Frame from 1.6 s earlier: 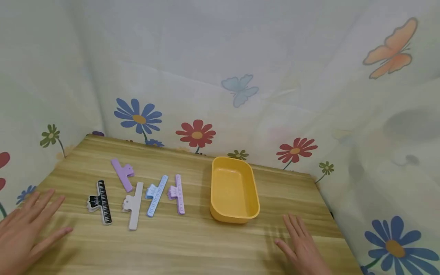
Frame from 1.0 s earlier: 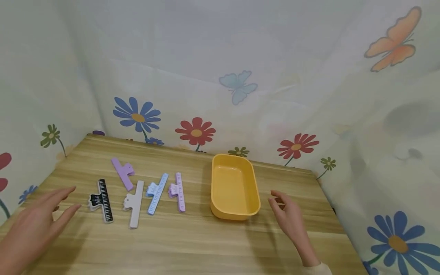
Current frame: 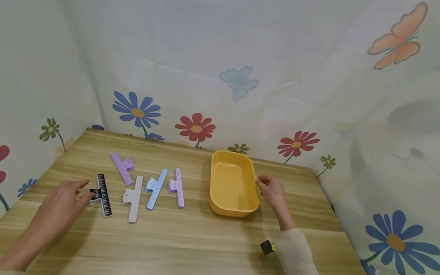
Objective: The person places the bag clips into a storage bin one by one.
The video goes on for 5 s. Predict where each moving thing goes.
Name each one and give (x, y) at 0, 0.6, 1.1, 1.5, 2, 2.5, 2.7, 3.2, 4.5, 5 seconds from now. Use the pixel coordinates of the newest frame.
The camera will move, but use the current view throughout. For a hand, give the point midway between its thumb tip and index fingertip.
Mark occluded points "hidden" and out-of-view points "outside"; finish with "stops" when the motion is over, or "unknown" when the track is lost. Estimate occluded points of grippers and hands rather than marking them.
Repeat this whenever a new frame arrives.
black piano-key bag clip: (102, 196) (101, 196) (101, 196) (102, 195) (103, 195) (102, 194) (101, 191) (102, 181) (136, 168) (159, 169)
left hand: (90, 186) (93, 190) (95, 191) (95, 192) (96, 190) (99, 185) (101, 182) (103, 173) (138, 161) (161, 162)

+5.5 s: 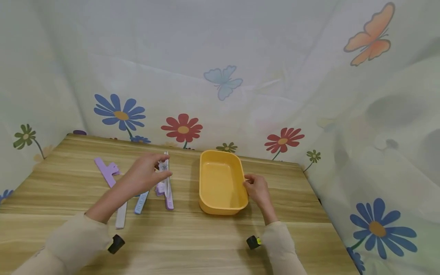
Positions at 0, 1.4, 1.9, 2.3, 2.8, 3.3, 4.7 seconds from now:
black piano-key bag clip: (166, 173) (210, 180) (224, 182) (229, 184) (234, 186) (236, 187) (235, 192)
left hand: (169, 165) (211, 169) (224, 172) (229, 174) (233, 175) (235, 178) (231, 182)

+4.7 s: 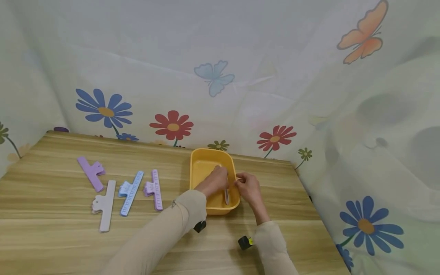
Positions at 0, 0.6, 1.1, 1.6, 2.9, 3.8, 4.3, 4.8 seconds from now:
left hand: (223, 181) (220, 180) (221, 174) (219, 170) (188, 158) (163, 152) (148, 153) (133, 155)

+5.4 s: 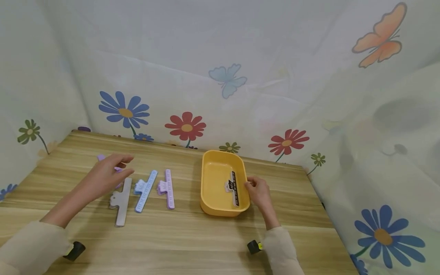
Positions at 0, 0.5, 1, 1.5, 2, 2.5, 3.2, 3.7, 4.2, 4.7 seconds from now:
white bag clip: (122, 201) (122, 201) (122, 201) (122, 201) (124, 201) (124, 201) (122, 198) (124, 187) (125, 173) (128, 156)
left hand: (132, 163) (125, 174) (123, 184) (119, 191) (119, 194) (119, 195) (123, 189) (125, 180) (125, 165) (128, 148)

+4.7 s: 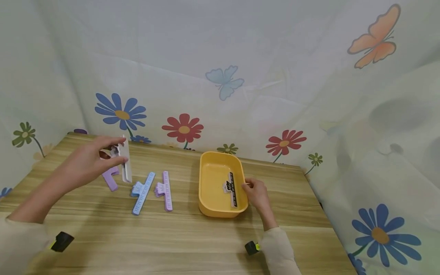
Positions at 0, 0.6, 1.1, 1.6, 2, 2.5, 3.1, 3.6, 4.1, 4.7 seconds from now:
white bag clip: (124, 158) (124, 149) (123, 149) (139, 150) (154, 152) (167, 156) (183, 160) (192, 165) (199, 169) (210, 175)
left hand: (124, 150) (124, 141) (123, 140) (140, 142) (154, 145) (168, 148) (183, 152) (192, 156) (199, 159) (211, 166)

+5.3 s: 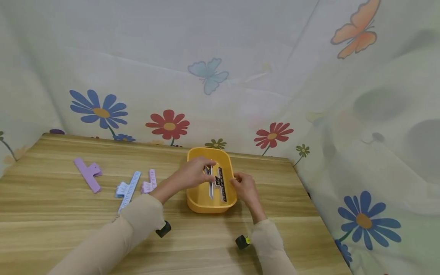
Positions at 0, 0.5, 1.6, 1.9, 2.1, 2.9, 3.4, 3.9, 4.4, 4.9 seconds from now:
white bag clip: (210, 180) (219, 184) stops
left hand: (212, 170) (218, 173) (220, 174) (219, 174) (219, 173) (220, 172) (218, 166) (211, 160) (202, 157) (187, 153)

